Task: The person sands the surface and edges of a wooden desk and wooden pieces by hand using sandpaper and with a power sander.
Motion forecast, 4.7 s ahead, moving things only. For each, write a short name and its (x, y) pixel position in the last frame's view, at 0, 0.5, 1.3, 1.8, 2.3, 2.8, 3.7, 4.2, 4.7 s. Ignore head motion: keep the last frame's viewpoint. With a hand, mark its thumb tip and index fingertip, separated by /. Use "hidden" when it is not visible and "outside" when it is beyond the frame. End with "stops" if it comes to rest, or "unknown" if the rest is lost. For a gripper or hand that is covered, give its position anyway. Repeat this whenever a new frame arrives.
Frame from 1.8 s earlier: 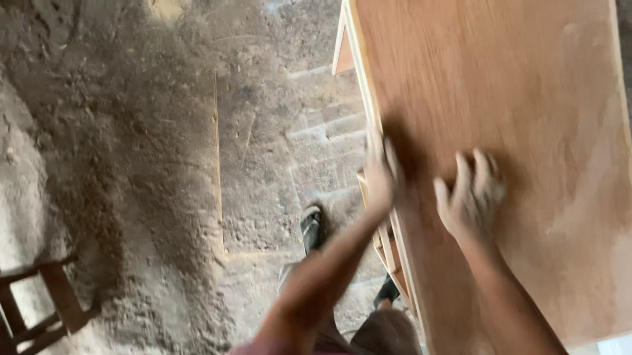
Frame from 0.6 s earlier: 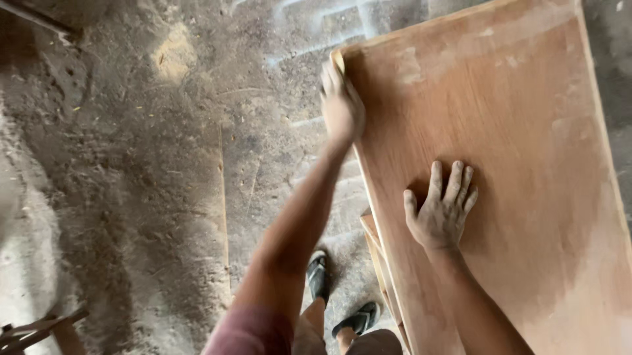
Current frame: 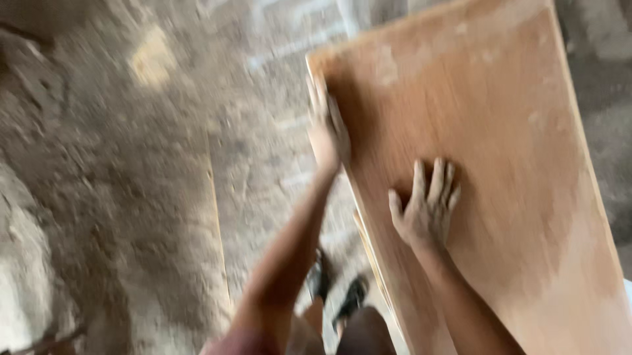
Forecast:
folded gray sandpaper: (306, 86) (319, 105) (305, 65) (428, 16) (240, 66) (243, 104) (265, 62) (259, 84) (347, 233)
left hand: (327, 102)/(318, 79) (333, 119)/(323, 94) (303, 82)/(305, 61) outside (241, 52)/(248, 64) (250, 77)/(258, 88) (284, 48)/(268, 65) (257, 76)/(265, 84) (375, 116)/(414, 109)
right hand: (391, 193)/(421, 163) (390, 194)/(418, 162) (391, 197)/(419, 168) (372, 126)/(415, 127) (372, 135)/(404, 133) (248, 118)/(247, 120) (275, 79)/(269, 91) (238, 66)/(275, 106) (336, 229)/(349, 237)

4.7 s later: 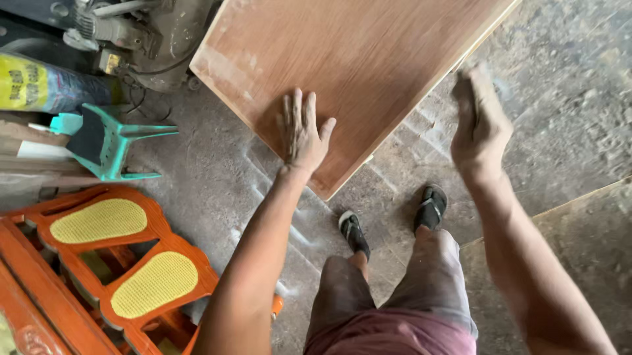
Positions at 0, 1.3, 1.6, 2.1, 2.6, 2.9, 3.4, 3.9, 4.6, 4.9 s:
folded gray sandpaper: (468, 77) (337, 178) (396, 111) (464, 41) (487, 22) (371, 141) (377, 125) (338, 220) (265, 136) (288, 159)
left hand: (334, 118)/(311, 89) (337, 116)/(312, 85) (337, 116)/(312, 86) (338, 120)/(312, 89) (334, 122)/(310, 90) (342, 134)/(349, 95) (341, 128)/(354, 94) (289, 109)/(313, 93) (293, 107)/(317, 84) (291, 109)/(315, 86)
right hand: (470, 91)/(472, 71) (338, 195)/(328, 182) (388, 129)/(386, 107) (453, 68)/(456, 46) (477, 34)/(487, 9) (383, 142)/(389, 116) (362, 147)/(365, 123) (327, 214)/(345, 209) (252, 135)/(271, 135) (290, 169)/(306, 180)

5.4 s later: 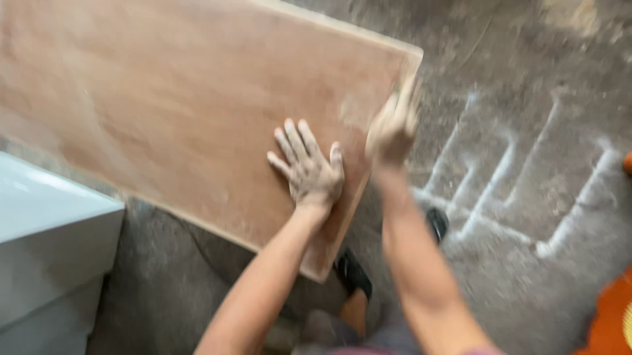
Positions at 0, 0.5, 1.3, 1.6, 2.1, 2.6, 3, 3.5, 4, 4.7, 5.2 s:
folded gray sandpaper: (403, 91) (424, 54) (412, 59) (414, 70) (410, 42) (434, 70) (414, 43) (410, 71) (391, 37) (414, 34) (369, 154)
left hand: (339, 154)/(300, 131) (339, 154)/(299, 130) (341, 153)/(298, 128) (340, 153)/(299, 127) (333, 158)/(298, 131) (333, 156)/(296, 129) (332, 155)/(297, 128) (331, 153)/(296, 127) (333, 159)/(299, 134) (333, 155)/(297, 130) (324, 156)/(298, 132)
right hand: (410, 63)/(428, 43) (412, 68)/(428, 53) (417, 72)/(424, 50) (423, 46)/(434, 26) (422, 54)/(418, 37) (451, 58)/(435, 42) (413, 61)/(408, 41) (405, 86)/(402, 62) (392, 66)/(384, 40) (414, 59)/(410, 39) (371, 174)/(359, 155)

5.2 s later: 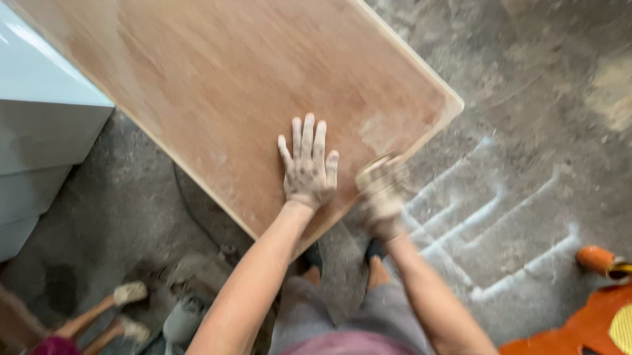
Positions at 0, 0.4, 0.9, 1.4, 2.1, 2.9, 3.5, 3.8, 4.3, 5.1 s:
folded gray sandpaper: (377, 171) (463, 98) (322, 284) (293, 304) (323, 220) (376, 183) (347, 201) (301, 280) (326, 307) outside
left hand: (336, 155)/(320, 124) (336, 155)/(321, 124) (320, 213)/(325, 190) (277, 309)/(280, 304) (308, 210)/(315, 178) (309, 210)/(317, 175) (309, 209)/(317, 173) (310, 206)/(317, 172) (311, 200)/(321, 170) outside
right hand: (371, 189)/(368, 168) (437, 127)/(445, 98) (323, 293)/(325, 287) (283, 309)/(292, 301) (334, 223)/(330, 221) (373, 190)/(362, 190) (347, 209)/(339, 211) (309, 273)/(311, 273) (318, 306)/(325, 307) outside

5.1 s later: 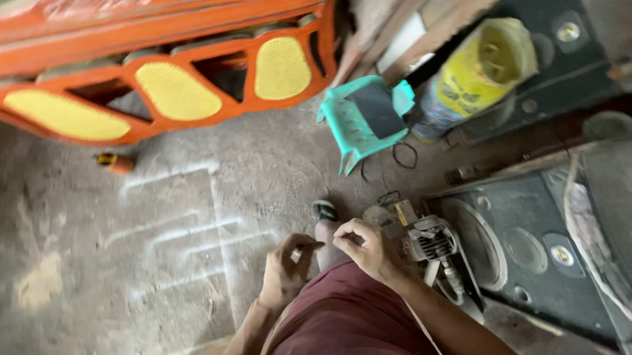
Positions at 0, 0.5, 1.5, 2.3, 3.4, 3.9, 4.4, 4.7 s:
folded gray sandpaper: (297, 253) (305, 156) (360, 124) (378, 115) (395, 58) (288, 164) outside outside
reddish-brown sandpaper: hidden hidden hidden (478, 98) (420, 66) (300, 144) outside outside
left hand: (311, 244)/(312, 241) (324, 159)/(315, 148) (367, 127)/(366, 120) (383, 119)/(383, 112) (411, 62)/(402, 57) (300, 151)/(298, 153) outside outside
right hand: (337, 238)/(341, 235) (434, 104)/(443, 100) (435, 127)/(435, 126) (487, 105)/(489, 103) (434, 63)/(431, 63) (304, 135)/(293, 144) outside outside

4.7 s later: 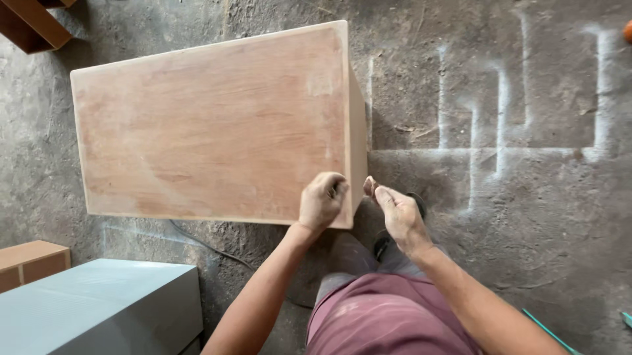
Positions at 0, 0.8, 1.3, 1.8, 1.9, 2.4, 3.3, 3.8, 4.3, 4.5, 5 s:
folded gray sandpaper: (335, 189) (267, 124) (265, 127) (266, 117) (265, 127) (267, 124) (267, 125) (264, 119) (265, 130) stops
reddish-brown sandpaper: (371, 187) (347, 113) (348, 119) (351, 90) (343, 137) (349, 82) (349, 23) (353, 70) (350, 127) (354, 228) (348, 231)
left hand: (343, 183)/(341, 179) (314, 129)/(303, 96) (316, 131)/(303, 96) (315, 128)/(303, 93) (315, 126)/(303, 93) (316, 128)/(305, 96) (316, 128)/(304, 95) (316, 125)/(304, 91) (316, 130)/(304, 97) (315, 126)/(303, 93) (314, 125)/(301, 92)
right hand: (380, 187)/(368, 181) (342, 133)/(351, 120) (341, 137)/(352, 125) (346, 100)/(350, 89) (342, 131)/(349, 114) (344, 84)/(351, 69) (348, 44)/(355, 29) (348, 76)/(358, 62) (343, 134)/(357, 120) (350, 228)/(362, 218) (346, 225)/(358, 215)

